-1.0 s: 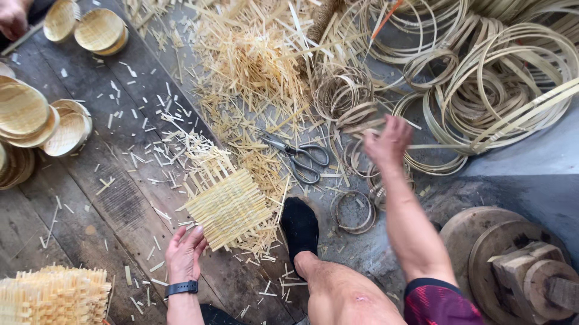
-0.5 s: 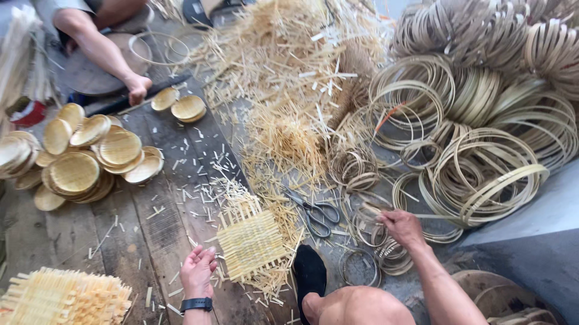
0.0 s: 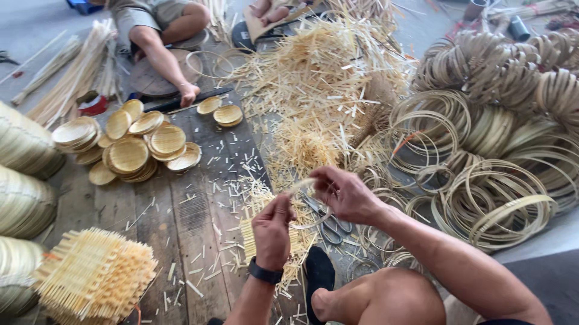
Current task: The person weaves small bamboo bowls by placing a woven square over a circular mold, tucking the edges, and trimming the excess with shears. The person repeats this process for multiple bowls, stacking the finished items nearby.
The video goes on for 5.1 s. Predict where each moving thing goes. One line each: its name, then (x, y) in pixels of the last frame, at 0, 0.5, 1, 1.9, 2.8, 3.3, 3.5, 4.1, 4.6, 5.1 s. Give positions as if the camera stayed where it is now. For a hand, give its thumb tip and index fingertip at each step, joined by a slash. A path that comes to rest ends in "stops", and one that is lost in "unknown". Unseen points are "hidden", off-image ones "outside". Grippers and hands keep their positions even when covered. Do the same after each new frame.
small bamboo ring: (306, 204) (281, 227) (280, 242) (254, 233) (259, 240) (266, 246) (266, 247) (264, 246) (265, 248) (268, 249)
left hand: (285, 198)/(292, 188) (250, 211)/(251, 217) (236, 201)/(247, 229) (224, 212)/(234, 218) (235, 223)/(236, 234) (248, 246)/(245, 243) (248, 247)/(243, 246) (246, 248)/(243, 245) (248, 251)/(243, 249) (264, 232)/(263, 226)
right hand: (314, 190)/(313, 182) (266, 206)/(265, 197) (259, 221)/(261, 218) (268, 201)/(258, 214) (265, 212)/(269, 222) (281, 234)/(282, 232) (281, 234)/(282, 231) (279, 235)/(281, 233) (278, 237)/(281, 234) (268, 262)/(270, 275)

